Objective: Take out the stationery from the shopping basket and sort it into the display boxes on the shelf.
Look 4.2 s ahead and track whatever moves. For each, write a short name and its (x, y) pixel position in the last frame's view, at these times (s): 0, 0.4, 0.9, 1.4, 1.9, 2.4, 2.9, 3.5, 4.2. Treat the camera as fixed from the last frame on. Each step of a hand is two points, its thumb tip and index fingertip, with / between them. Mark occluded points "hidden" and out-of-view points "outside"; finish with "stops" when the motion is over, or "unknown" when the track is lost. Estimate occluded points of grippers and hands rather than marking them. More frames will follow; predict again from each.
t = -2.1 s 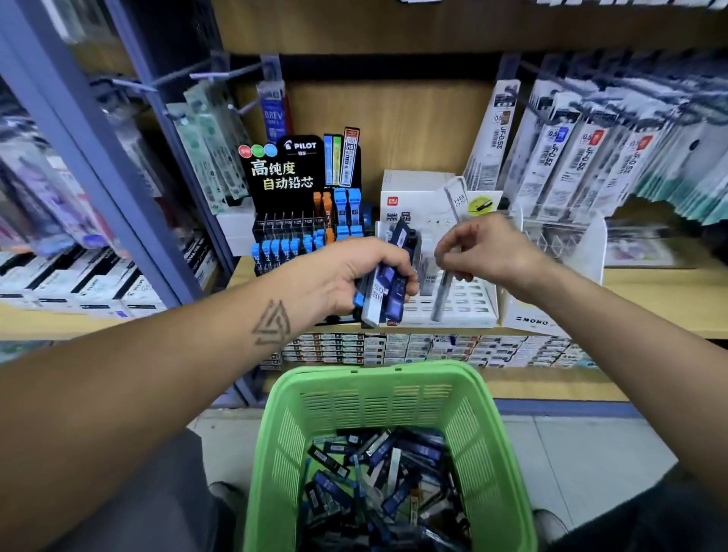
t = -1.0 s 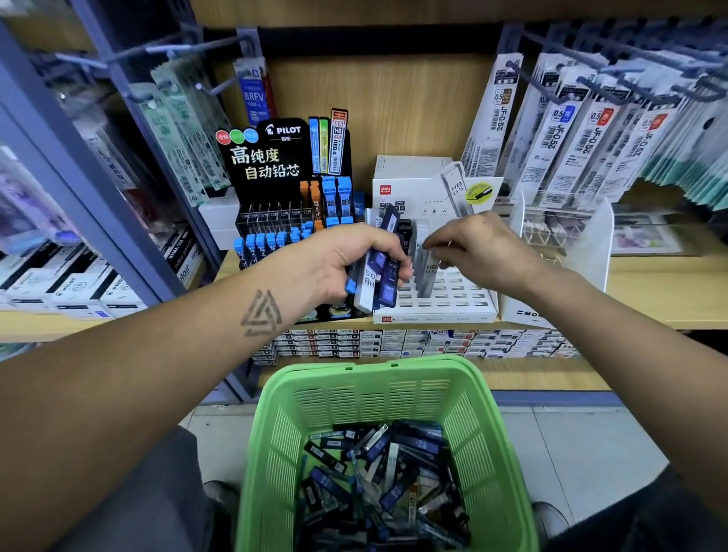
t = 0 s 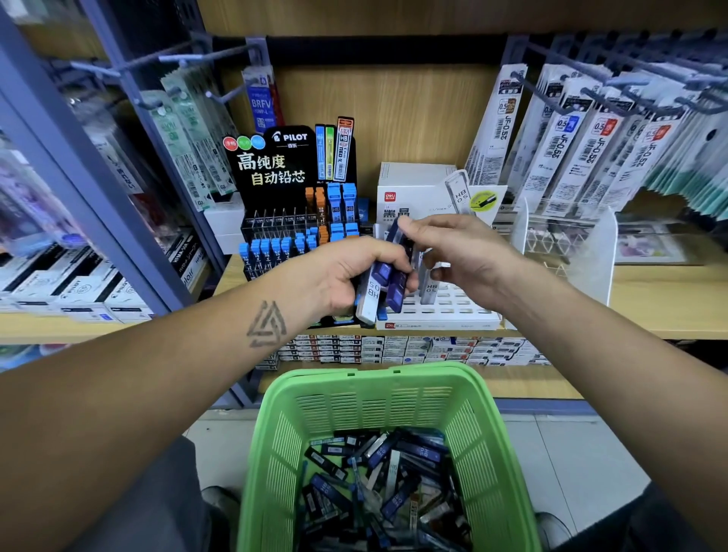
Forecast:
bunch of pencil lead cases: (382, 279) (382, 280) (371, 273) (360, 274) (352, 270) (344, 260) (347, 270) stops
dark blue lead case: (397, 287) (400, 277) (388, 265) (402, 248) (399, 239) (400, 235) (391, 278) (386, 284) (386, 284)
dark blue lead case: hidden hidden hidden (373, 238) (365, 240) (350, 230) (354, 245) (365, 246) (413, 244)
left hand: (404, 276)/(410, 274) (412, 274)/(418, 270) (400, 260)/(407, 257) (398, 252)/(402, 260) (384, 265)/(387, 261) (378, 248)/(375, 248) (382, 256)/(375, 258) (395, 255)/(381, 262) (386, 262)/(380, 264)
right hand: (397, 224)/(403, 238) (393, 224)/(404, 237) (393, 243)/(393, 249) (415, 219)/(419, 218) (412, 237)/(410, 217) (420, 223)/(423, 223) (399, 269)/(394, 259) (392, 231)/(386, 241) (397, 223)/(402, 223)

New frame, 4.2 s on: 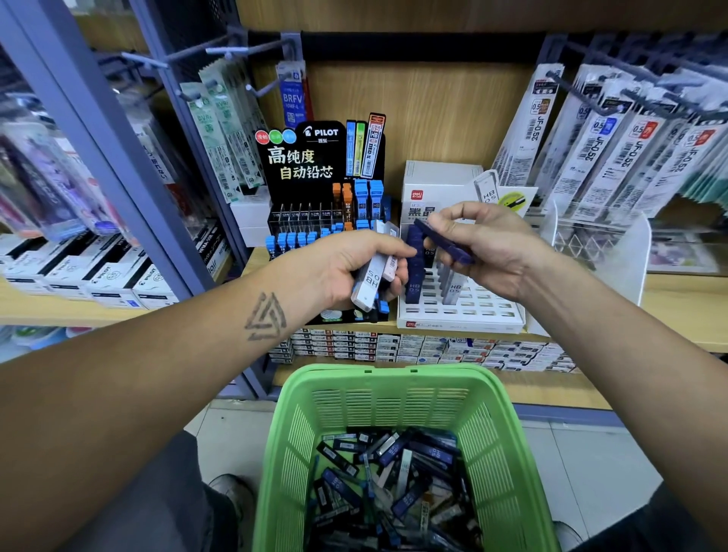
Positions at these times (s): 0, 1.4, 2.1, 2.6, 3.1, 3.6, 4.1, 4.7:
bunch of pencil lead cases: (373, 271) (376, 284) (375, 270) (382, 265) (389, 267) (404, 283) (398, 275) (418, 276)
dark blue lead case: (444, 242) (421, 287) (413, 293) (413, 293) hidden hidden hidden hidden
clear grey lead case: hidden hidden hidden hidden hidden (430, 251) (464, 245) (481, 287)
pale pink lead case: (390, 266) (393, 281) (389, 263) (396, 270) (403, 277) (419, 293) (408, 285) (428, 282)
left hand: (413, 260)/(408, 262) (411, 275)/(406, 280) (404, 253)/(405, 251) (408, 255)/(411, 249) (416, 269)/(413, 255) (446, 273)/(446, 283) (433, 267)/(435, 270) (453, 263)/(449, 266)
right hand: (426, 221)/(431, 221) (433, 267)/(432, 263) (407, 294)/(398, 231) (370, 335)/(378, 224) (382, 317)/(388, 229) (437, 246)/(435, 244) (483, 237)/(479, 230) (479, 293)/(469, 269)

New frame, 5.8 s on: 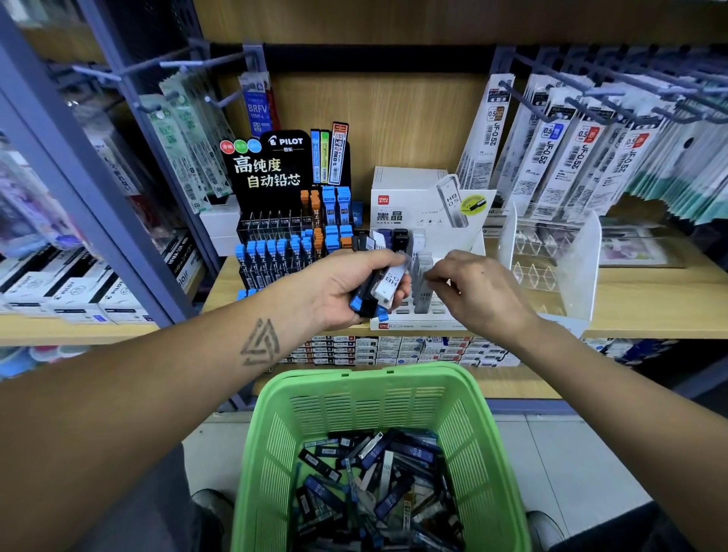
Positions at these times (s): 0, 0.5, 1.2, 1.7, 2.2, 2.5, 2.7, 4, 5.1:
bunch of pencil lead cases: (377, 285) (379, 287) (384, 279) (389, 271) (391, 268) (390, 270) (391, 272) (397, 292) (381, 284)
clear grey lead case: (390, 279) (410, 271) (445, 234) (451, 238) (450, 244) (447, 245) (446, 245) hidden hidden
clear grey lead case: (377, 245) (387, 245) (386, 238) (391, 231) (395, 229) (394, 231) (395, 232) (449, 244) (417, 256)
pale pink lead case: hidden (393, 301) (398, 281) (402, 274) (404, 272) (404, 274) (404, 276) (411, 292) (397, 282)
left hand: (406, 265)/(412, 270) (414, 261)/(419, 280) (416, 257)/(415, 269) (421, 251)/(418, 259) (422, 249)/(419, 256) (422, 252)/(420, 261) (422, 253)/(419, 263) (433, 272)/(431, 282) (396, 275)/(406, 276)
right hand: (433, 282)/(427, 281) (427, 258)/(429, 250) (438, 237)/(439, 228) (457, 232)/(455, 223) (459, 227)/(454, 222) (456, 231)/(450, 227) (458, 230)/(449, 227) (462, 233)/(455, 228) (445, 248)/(418, 242)

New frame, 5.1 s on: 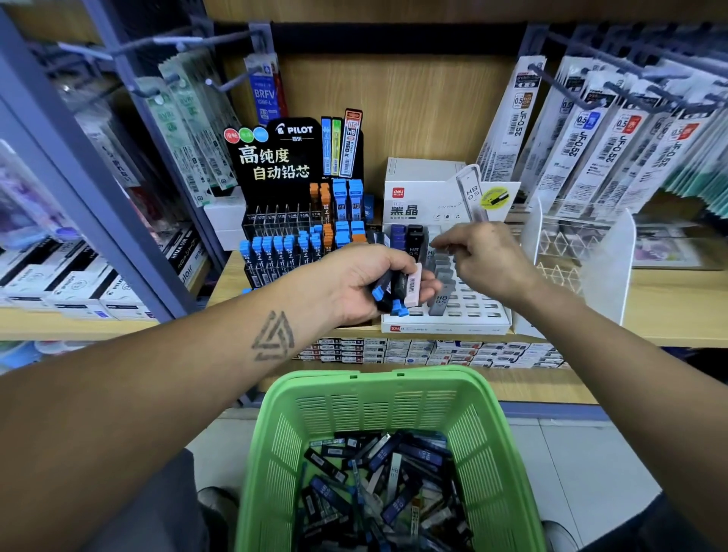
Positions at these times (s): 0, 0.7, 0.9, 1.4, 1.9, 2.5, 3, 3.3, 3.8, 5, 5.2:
bunch of pencil lead cases: (396, 287) (388, 281) (386, 280) (380, 277) (383, 281) (383, 281) (377, 284) (373, 286) (374, 296) (370, 275) (371, 277)
pale pink lead case: (413, 285) (405, 279) (403, 279) (396, 273) (401, 276) (425, 250) (411, 249) (408, 254) (416, 271) (400, 230) (401, 230)
black HB lead case: hidden hidden hidden hidden hidden hidden (378, 243) (378, 244) (396, 247) (425, 233) (426, 239)
left hand: (412, 277)/(423, 279) (404, 270)/(414, 268) (402, 270)/(413, 271) (395, 266)/(406, 268) (405, 270)/(412, 270) (404, 266)/(406, 267) (416, 269)/(424, 265) (413, 274)/(418, 265) (421, 293)/(428, 285) (413, 260)/(403, 253) (410, 259)/(399, 253)
right hand: (464, 248)/(434, 240) (459, 250)/(432, 239) (461, 240)/(437, 233) (442, 245)/(434, 243) (431, 236)/(426, 232) (427, 245)/(429, 228) (421, 243)/(410, 226) (417, 242)/(413, 228) (413, 231)/(416, 223) (446, 217)/(441, 197) (445, 214)/(443, 201)

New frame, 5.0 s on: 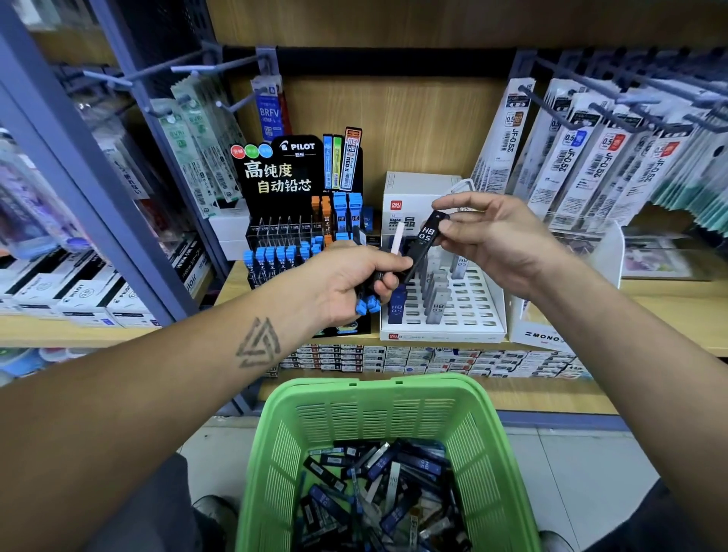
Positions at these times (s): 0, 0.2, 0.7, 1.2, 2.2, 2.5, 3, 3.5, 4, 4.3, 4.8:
bunch of pencil lead cases: (369, 285) (369, 286) (357, 275) (361, 287) (360, 284) (354, 285) (351, 273) (358, 268) (361, 277) (361, 280) (360, 287)
pale pink lead case: (397, 241) (398, 242) (376, 239) (390, 251) (381, 240) (381, 231) (365, 222) (370, 216) (367, 232) (369, 235) (376, 245)
black HB lead case: (421, 245) (421, 250) (412, 258) (410, 264) hidden hidden (410, 256) hidden hidden hidden hidden
black HB lead case: hidden hidden hidden hidden (411, 245) (410, 234) (427, 220) (422, 249) (426, 223) (418, 261) (415, 271)
left hand: (409, 270)/(400, 263) (407, 269)/(397, 263) (386, 256)/(386, 256) (398, 276)/(395, 276) (397, 253)/(397, 258) (395, 249)/(381, 252) (385, 236)/(393, 246) (391, 228)/(392, 235) (385, 246)/(386, 248) (386, 249)/(388, 254) (390, 256)/(394, 265)
right hand: (441, 229)/(436, 210) (439, 226)/(438, 214) (421, 243)/(413, 232) (418, 243)/(406, 240) (424, 214)/(427, 211) (431, 224)/(423, 202) (419, 224)/(425, 192) (409, 238)/(405, 215) (448, 210)/(447, 195) (424, 247)/(423, 234) (416, 259)/(415, 256)

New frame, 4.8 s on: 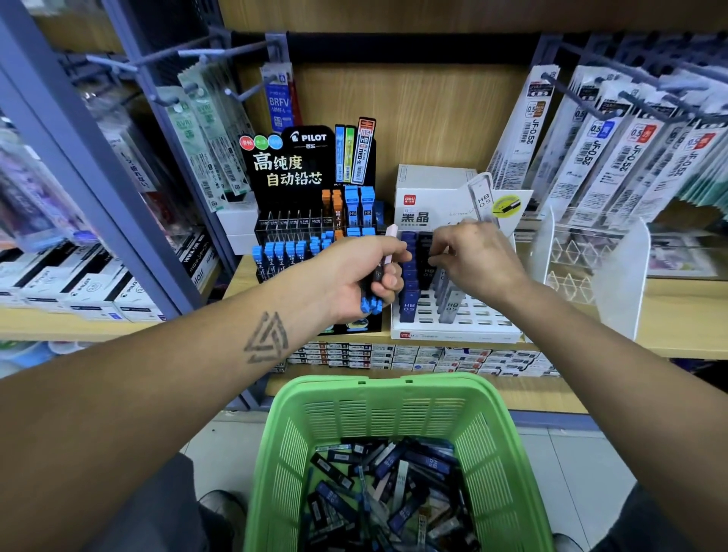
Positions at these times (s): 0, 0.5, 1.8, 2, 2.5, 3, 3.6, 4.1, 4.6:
bunch of pencil lead cases: (373, 285) (359, 280) (225, 297) (230, 302) (230, 297) (248, 280) (244, 285) (246, 279) (246, 269)
pale pink lead case: (390, 241) (351, 238) (203, 251) (210, 255) (207, 250) (212, 238) (215, 242) (216, 238) (204, 238)
blue-capped lead tube: hidden (363, 286) (316, 288) (305, 287) (290, 305) hidden hidden hidden hidden
blue-capped lead tube: hidden hidden (228, 304) (233, 310) (235, 303) (253, 289) (306, 284) (302, 304) hidden
left hand: (405, 253)/(409, 262) (369, 250)/(380, 255) (227, 268)/(230, 266) (232, 273)/(236, 270) (229, 264)/(234, 266) (233, 253)/(239, 250) (239, 262)/(241, 260) (248, 257)/(248, 256) (242, 256)/(242, 243)
right hand: (430, 255)/(429, 253) (368, 245)/(386, 253) (312, 261)/(319, 269) (300, 263)/(309, 274) (282, 304)/(305, 310) (261, 303)/(270, 293) (306, 271)/(304, 267) (304, 292)/(293, 288) (258, 294)/(280, 271)

